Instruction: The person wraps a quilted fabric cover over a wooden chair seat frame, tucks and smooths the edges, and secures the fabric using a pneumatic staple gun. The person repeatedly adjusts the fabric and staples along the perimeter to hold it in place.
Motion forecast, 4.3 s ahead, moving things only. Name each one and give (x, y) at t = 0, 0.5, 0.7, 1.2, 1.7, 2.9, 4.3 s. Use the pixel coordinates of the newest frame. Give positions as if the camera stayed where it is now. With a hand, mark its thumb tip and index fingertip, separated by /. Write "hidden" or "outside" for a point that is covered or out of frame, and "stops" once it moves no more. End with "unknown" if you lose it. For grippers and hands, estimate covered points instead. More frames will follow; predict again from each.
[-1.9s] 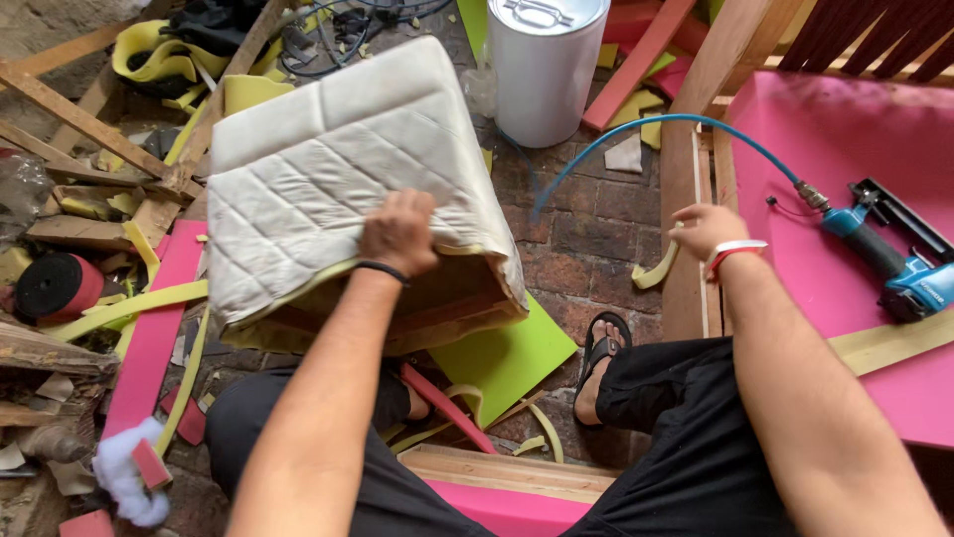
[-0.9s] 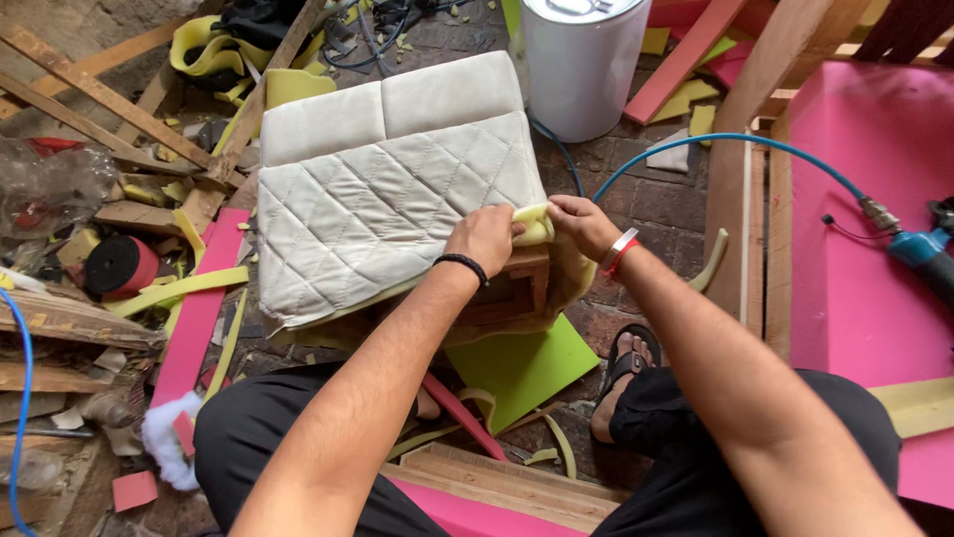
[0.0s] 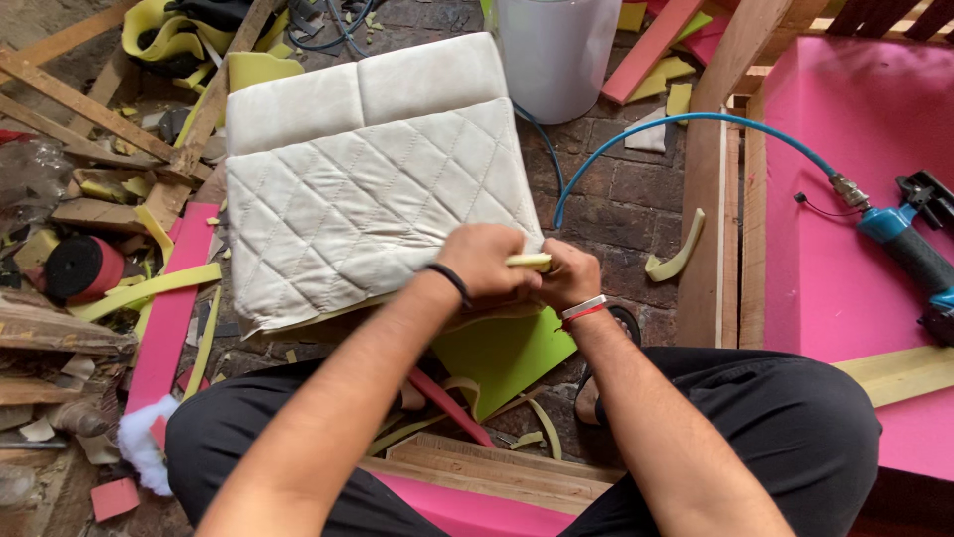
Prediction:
blue pneumatic staple gun: (914, 251) (914, 251) (914, 251) (914, 251) (914, 251) (649, 314) (547, 310)
blue air hose: (686, 116) (686, 116) (686, 116) (686, 116) (686, 116) (541, 340) (608, 206)
left hand: (525, 257)/(509, 254) (543, 262)/(544, 217) (543, 261)/(536, 230) (540, 266)/(547, 239) (536, 262)/(538, 237) (543, 259)/(541, 242) (550, 249)/(549, 236)
right hand: (523, 262)/(548, 265) (531, 264)/(551, 270) (540, 277)/(565, 261) (540, 269)/(553, 263) (767, 192)/(762, 201) (606, 320)/(629, 296) (525, 334)/(529, 314)

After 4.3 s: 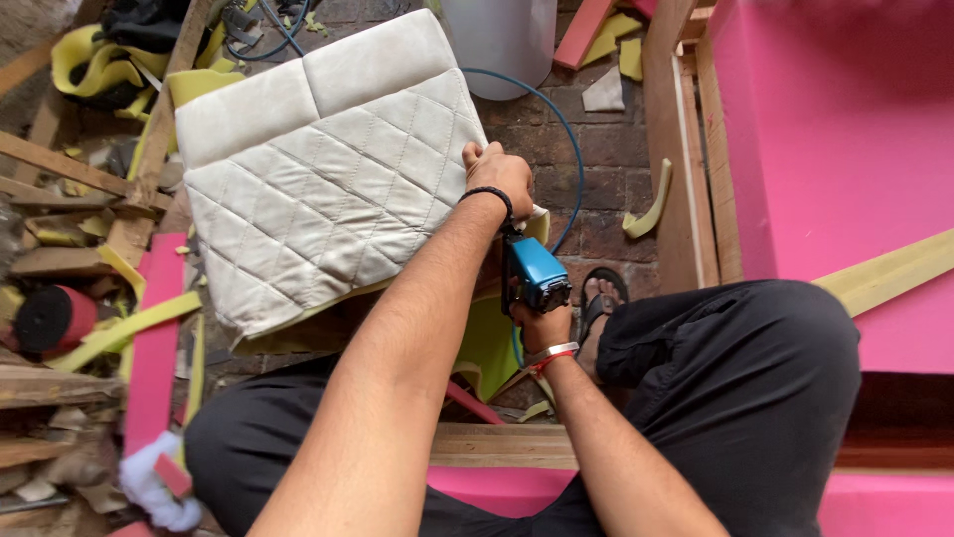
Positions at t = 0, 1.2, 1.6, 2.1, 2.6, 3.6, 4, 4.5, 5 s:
cream quilted upholstered seat frame: (335, 176) (379, 156) (381, 154) (382, 150) (377, 151) (389, 149) stops
blue pneumatic staple gun: (534, 276) (404, 87) (383, 145) stops
blue air hose: (577, 164) hidden (553, 169) stops
left hand: (527, 217)/(524, 205) (419, 289)/(325, 242) (368, 308)/(363, 289) (364, 267)/(370, 264) (390, 280)/(381, 280) (395, 278)/(354, 230) (394, 308)/(350, 285) (368, 295)/(366, 288) (397, 283)/(375, 284)
right hand: (517, 305)/(517, 286) (445, 127)/(432, 66) (401, 277)/(356, 250) (378, 253)/(378, 245) (401, 300)/(400, 269) (398, 294)/(393, 292) (395, 300)/(388, 276) (388, 277)/(387, 270) (394, 296)/(389, 268)

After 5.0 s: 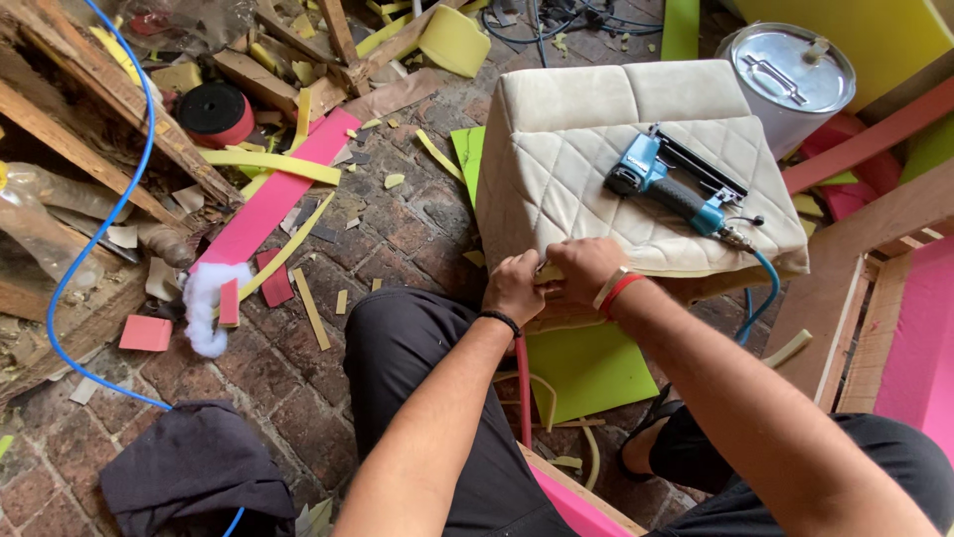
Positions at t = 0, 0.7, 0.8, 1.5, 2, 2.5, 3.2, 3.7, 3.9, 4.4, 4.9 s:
blue pneumatic staple gun: (675, 180) (675, 180) (675, 180) (647, 211) (577, 331) (570, 330) outside outside outside stops
blue air hose: (774, 286) (774, 286) (774, 286) (769, 310) (741, 348) (747, 341) (854, 349) (873, 333) outside stops
left hand: (551, 280)/(535, 268) (562, 274)/(568, 224) (555, 280)/(567, 230) (545, 284)/(566, 232) (528, 282)/(563, 230) (508, 275)/(562, 230) (544, 289)/(546, 225) (608, 260)/(634, 220) (623, 270)/(641, 241) (624, 239)/(622, 241) (623, 258)/(625, 252)
right hand: (549, 288)/(562, 264) (564, 291)/(562, 284) (564, 296)/(560, 287) (632, 251)/(653, 198) (580, 364)/(575, 312) (567, 356)/(565, 311) outside outside outside (680, 255)/(670, 235) (660, 262)/(667, 252)

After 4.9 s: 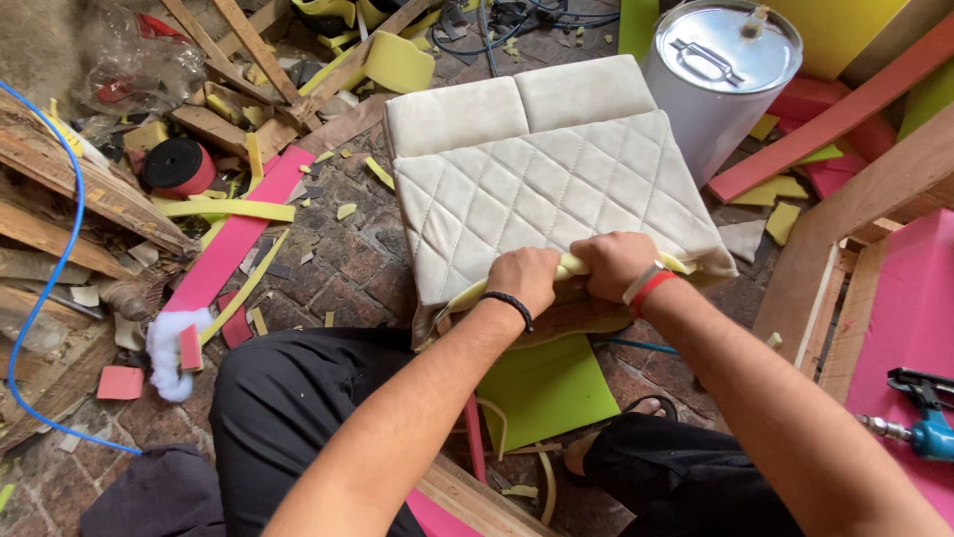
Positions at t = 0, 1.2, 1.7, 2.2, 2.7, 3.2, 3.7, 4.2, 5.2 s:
blue pneumatic staple gun: (924, 418) (924, 418) (924, 418) outside (896, 346) (581, 338) (646, 341) (648, 321) (499, 359)
blue air hose: (641, 345) (641, 345) (641, 345) (723, 369) (647, 393) (493, 483) (522, 477) (536, 470) outside
left hand: (544, 276)/(548, 269) (594, 276)/(615, 237) (576, 267)/(620, 230) (569, 261)/(612, 230) (566, 260)/(610, 226) (567, 263)/(605, 226) (611, 275)/(632, 216) (623, 250)/(676, 214) (477, 278)/(517, 239)
right hand: (580, 278)/(587, 266) (582, 293)/(592, 292) (624, 298)/(625, 286) outside (840, 344)/(861, 346) (595, 324)/(568, 310) (653, 341)/(630, 337) (653, 322)/(640, 345) (520, 345)/(497, 347)

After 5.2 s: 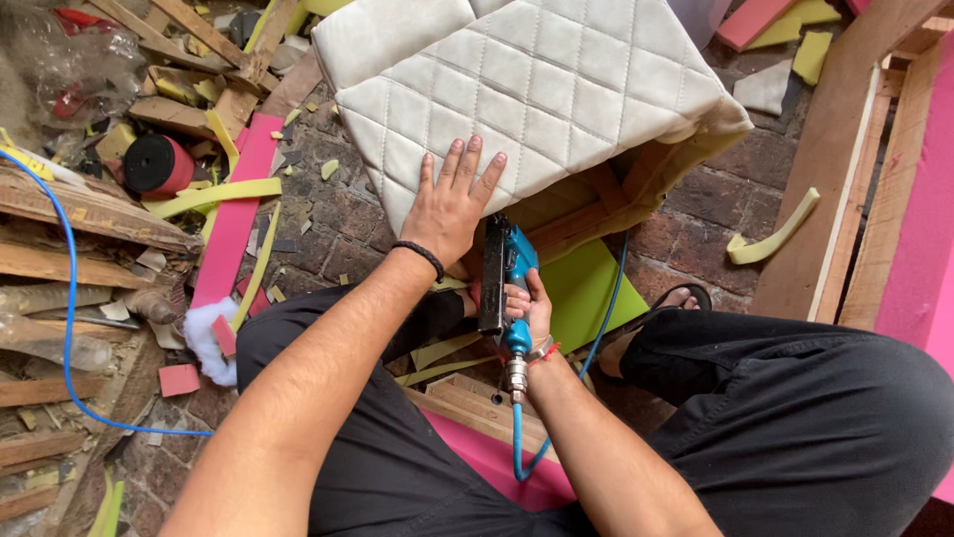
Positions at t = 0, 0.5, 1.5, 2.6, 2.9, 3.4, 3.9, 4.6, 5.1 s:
cream quilted upholstered seat frame: (529, 104) (531, 106) (523, 100) (517, 91) (516, 80) (514, 87) (509, 84) (508, 93) (509, 93)
blue pneumatic staple gun: (507, 283) (500, 297) (516, 280) (576, 242) (601, 231) (672, 201) (702, 196) outside outside
blue air hose: (529, 470) (553, 487) (540, 461) (562, 440) (559, 433) (553, 414) (560, 396) (589, 214) (715, 149)
left hand: (469, 206)/(501, 152) (455, 239)/(456, 168) (437, 203)/(458, 155) (465, 220)/(453, 153) (495, 203)/(520, 113) (506, 195)/(529, 114) (506, 196)/(530, 114) (505, 195)/(522, 121) (508, 194)/(525, 125)
right hand: (531, 264)/(507, 272) (523, 271)/(497, 278) (504, 282)/(509, 284) (559, 247)/(563, 241) (584, 235)/(589, 224) (644, 211)/(650, 205) (688, 194)/(683, 206) outside/(950, 129) outside

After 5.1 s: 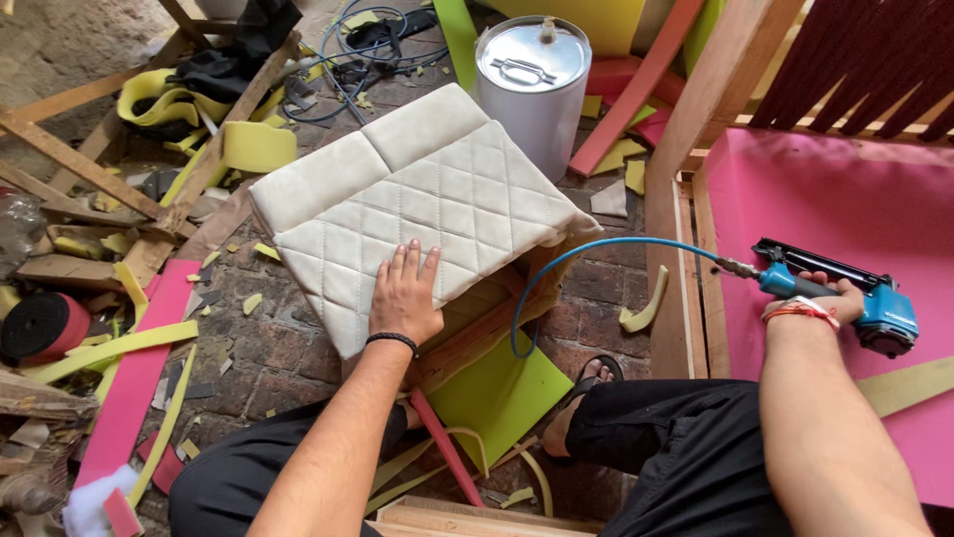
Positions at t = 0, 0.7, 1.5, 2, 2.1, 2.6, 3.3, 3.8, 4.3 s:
cream quilted upholstered seat frame: (417, 224) (418, 224) (422, 224) (425, 223) (425, 219) (413, 218) (302, 267) (291, 319) (299, 313)
blue pneumatic staple gun: (838, 295) (885, 311) (812, 306) (812, 306) (812, 306) (812, 306) hidden hidden hidden
blue air hose: (589, 246) (639, 286) (652, 270) stops
left hand: (429, 303)/(434, 246) (429, 301)/(435, 248) (433, 303)/(438, 247) (430, 296)/(422, 259) (408, 300)/(388, 263) (367, 319)/(339, 288) (255, 394)/(243, 432) (288, 414)/(289, 427) (71, 339)/(101, 326)
right hand: (858, 277)/(843, 275) (882, 312)/(889, 314) (513, 264)/(523, 239) (548, 212)/(558, 226) (547, 207)/(548, 227) (528, 190)/(519, 201) (359, 266)/(340, 244) (405, 193)/(375, 252) (371, 201)/(354, 213)

